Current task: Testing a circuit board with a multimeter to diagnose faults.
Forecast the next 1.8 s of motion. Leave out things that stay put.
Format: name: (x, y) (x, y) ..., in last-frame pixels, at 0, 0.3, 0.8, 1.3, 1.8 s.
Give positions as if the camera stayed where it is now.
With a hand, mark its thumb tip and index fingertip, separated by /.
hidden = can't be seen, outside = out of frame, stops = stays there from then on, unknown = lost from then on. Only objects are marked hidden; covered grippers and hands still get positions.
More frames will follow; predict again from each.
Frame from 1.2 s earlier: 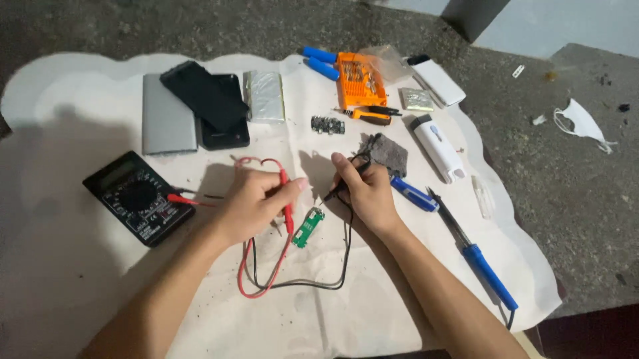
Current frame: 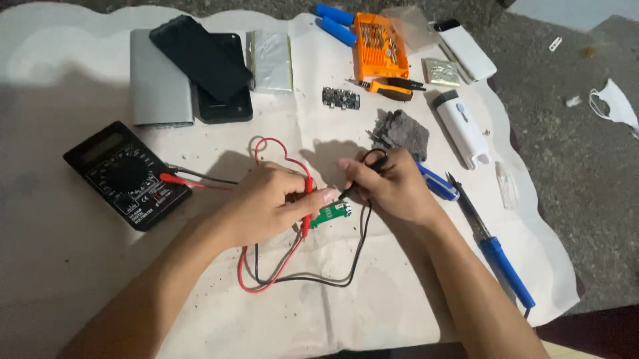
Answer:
red multimeter probe: (308, 204) (305, 191) (299, 189) (298, 186) (298, 171)
black multimeter probe: (357, 183) (367, 182) (367, 181) (354, 183) (370, 173)
small green circuit board: (330, 212) (331, 215) (324, 207) (319, 207) (335, 185)
left hand: (327, 195)/(308, 218) (324, 178)/(316, 200) (319, 178)/(307, 197) (319, 176)/(306, 193) (320, 165)/(318, 172)
right hand: (337, 164)/(352, 192) (346, 158)/(352, 190) (348, 155)/(357, 189) (332, 167)/(345, 192) (354, 150)/(371, 179)

